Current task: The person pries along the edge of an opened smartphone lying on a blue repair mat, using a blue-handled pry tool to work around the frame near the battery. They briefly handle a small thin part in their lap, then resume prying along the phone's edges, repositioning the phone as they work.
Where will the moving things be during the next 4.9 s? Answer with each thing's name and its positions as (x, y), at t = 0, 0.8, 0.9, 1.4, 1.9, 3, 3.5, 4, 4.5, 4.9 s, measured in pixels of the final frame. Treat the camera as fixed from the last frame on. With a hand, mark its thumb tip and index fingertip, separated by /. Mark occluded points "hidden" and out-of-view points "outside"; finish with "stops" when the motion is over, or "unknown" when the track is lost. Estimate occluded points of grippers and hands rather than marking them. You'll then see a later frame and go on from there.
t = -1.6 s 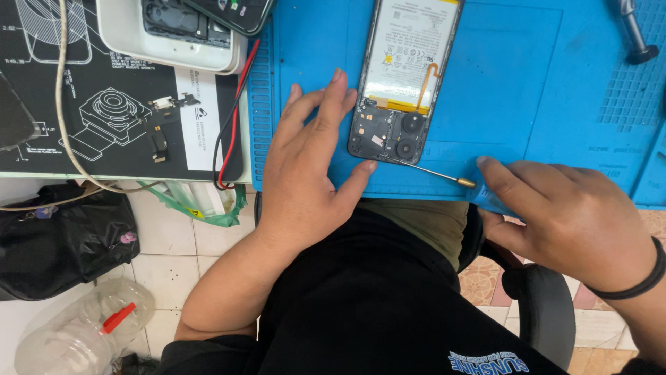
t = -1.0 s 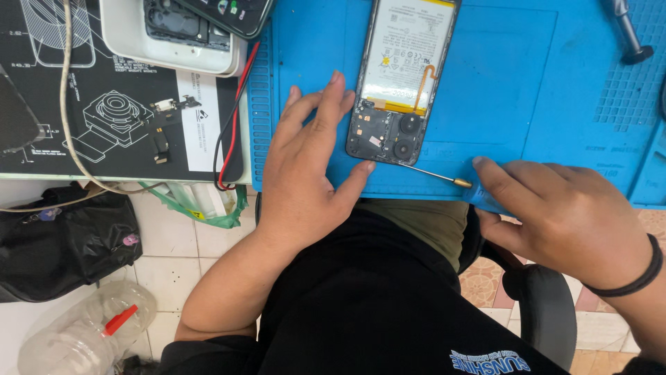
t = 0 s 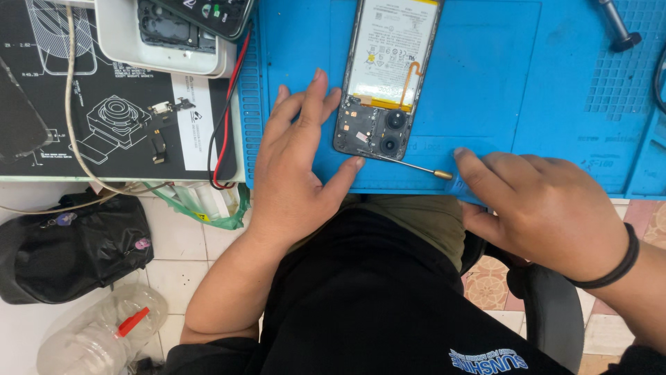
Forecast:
blue-handled tool with thin metal shaft: (460, 181) (462, 181) (462, 181) (460, 182) (460, 180) (456, 183) (455, 184) (449, 198) (448, 200) (444, 212)
left hand: (355, 159)/(317, 69) (356, 157)/(316, 71) (357, 158)/(317, 70) (371, 144)/(345, 90) (369, 149)/(350, 84) (361, 157)/(336, 83) (354, 131)/(337, 84) (356, 161)/(332, 80) (367, 162)/(340, 83) (367, 164)/(341, 89)
right hand: (461, 209)/(462, 157) (465, 210)/(464, 158) (469, 210)/(465, 159) (466, 206)/(463, 159) (466, 207)/(462, 158) (463, 209)/(459, 160) (463, 210)/(459, 160) (452, 222)/(455, 170) (447, 226)/(454, 174) (442, 237)/(454, 189)

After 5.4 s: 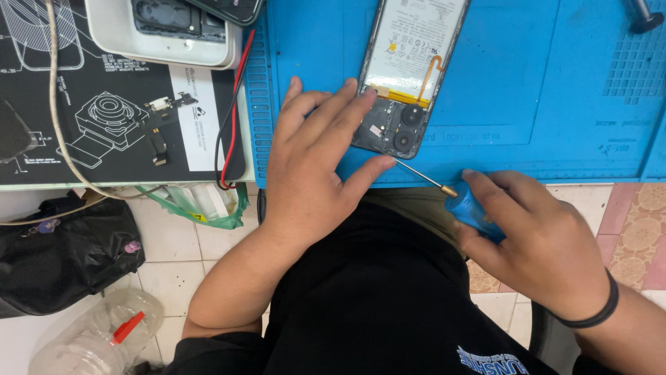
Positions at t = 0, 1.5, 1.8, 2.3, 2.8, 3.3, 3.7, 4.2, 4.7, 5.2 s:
blue-handled tool with thin metal shaft: (464, 201) (479, 247) (466, 257) (452, 249) (516, 175) (501, 188) (491, 191) stops
left hand: (394, 158)/(372, 86) (215, 217)/(204, 216) (174, 171)/(171, 161) (195, 182)/(190, 182) (403, 186)/(374, 99) (385, 164)/(358, 85) (388, 163)/(375, 95) (388, 161)/(387, 112) (389, 164)/(379, 135) (391, 165)/(384, 144)
right hand: (462, 227)/(471, 177) (470, 245)/(474, 251) (465, 238)/(456, 251) (457, 272)/(437, 228) (519, 203)/(523, 155) (506, 212)/(508, 150) (494, 216)/(497, 161) stops

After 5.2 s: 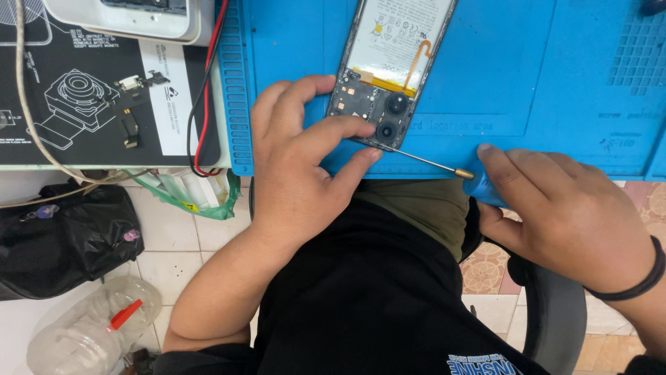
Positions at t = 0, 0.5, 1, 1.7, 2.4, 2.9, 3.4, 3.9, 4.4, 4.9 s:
opened smartphone with exposed battery: (393, 50) (394, 50) (394, 50) (393, 49) (395, 48) (392, 47) (384, 32) (373, 23) (375, 34) (382, 33)
blue-handled tool with thin metal shaft: (481, 181) (480, 183) (480, 182) (478, 183) (473, 188) (471, 188) (477, 163) (478, 156) (478, 166) (467, 178)
left hand: (374, 154)/(365, 130) (373, 154)/(366, 132) (374, 154)/(367, 131) (374, 155)/(366, 120) (371, 154)/(354, 105) (370, 151)/(345, 98) (372, 142)/(327, 82) (372, 141)/(324, 87) (367, 146)/(338, 97) (369, 147)/(344, 109)
right hand: (488, 209)/(489, 150) (487, 205)/(487, 152) (487, 207)/(486, 152) (486, 207)/(485, 151) (475, 212)/(481, 155) (472, 210)/(479, 155) (482, 188)/(479, 131) (490, 177)/(482, 118) (481, 188)/(491, 146) (463, 196)/(479, 152)

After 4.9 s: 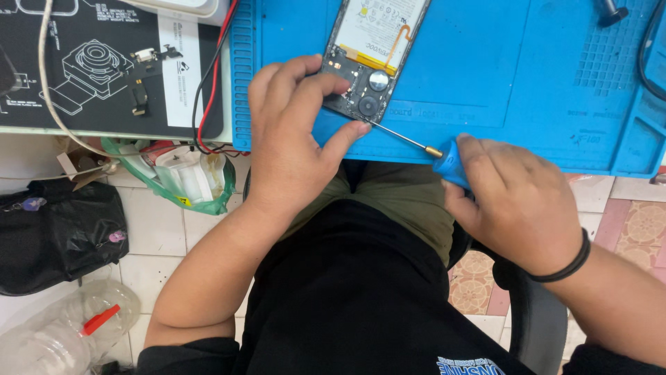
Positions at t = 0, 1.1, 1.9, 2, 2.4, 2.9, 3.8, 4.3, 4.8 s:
blue-handled tool with thin metal shaft: (451, 161) (450, 157) (452, 165) (451, 164) (448, 165) (444, 163) (396, 287) (471, 268) (484, 222)
left hand: (362, 129)/(340, 89) (363, 130)/(358, 98) (361, 128)/(337, 55) (357, 128)/(335, 59) (356, 127)/(333, 55) (358, 125)/(332, 50) (313, 290)/(307, 286) (217, 235)/(211, 226) (207, 157)/(202, 153)
right hand: (447, 180)/(461, 136) (452, 181)/(458, 138) (452, 189)/(463, 144) (451, 190)/(463, 146) (450, 193)/(459, 145) (444, 188)/(455, 141) (393, 309)/(391, 289) (456, 287)/(452, 260) (480, 250)/(469, 208)

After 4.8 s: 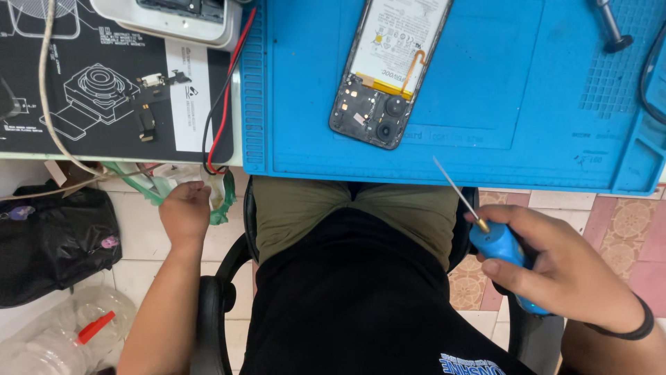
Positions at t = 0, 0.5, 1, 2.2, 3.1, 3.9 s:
opened smartphone with exposed battery: (392, 56) (392, 56) (392, 56) (384, 79) stops
blue-handled tool with thin metal shaft: (490, 239) (481, 231) (460, 219) (508, 209) (483, 203) (485, 200)
left hand: (210, 172)/(204, 167) (193, 177)/(186, 174) (210, 177)/(199, 185) (411, 166)/(411, 115) (420, 167)/(435, 135) (420, 164)/(438, 132)
right hand: (486, 266)/(474, 223) (481, 260)/(463, 208) (466, 241)/(446, 198) (501, 233)/(522, 186) (475, 229)/(501, 188) (478, 227)/(500, 182)

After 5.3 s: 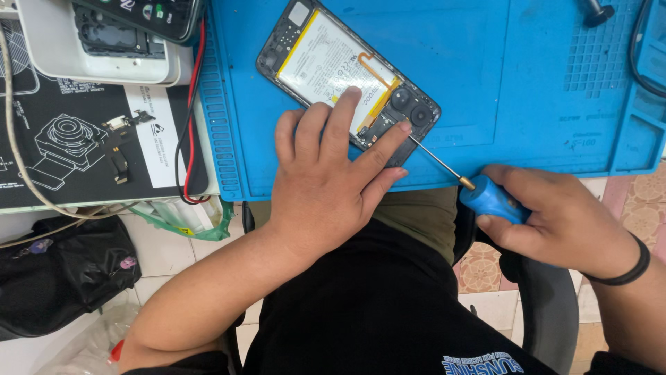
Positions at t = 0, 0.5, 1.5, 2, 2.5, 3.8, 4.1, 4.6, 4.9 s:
blue-handled tool with thin metal shaft: (481, 195) (479, 196) (484, 193) (484, 192) (464, 195) (471, 192) (472, 190) (466, 189) (464, 191)
left hand: (401, 172)/(405, 126) (399, 171)/(402, 124) (403, 169)/(405, 126) (401, 168)/(394, 118) (404, 169)/(374, 106) (404, 169)/(397, 119) (405, 168)/(395, 111) (403, 172)/(368, 103) (406, 169)/(375, 102)
right hand: (482, 225)/(479, 182) (476, 229)/(486, 180) (486, 224)/(481, 179) (482, 225)/(485, 180) (460, 228)/(467, 177) (467, 224)/(477, 175) (465, 223)/(478, 171) (461, 219)/(475, 172) (458, 222)/(473, 173)

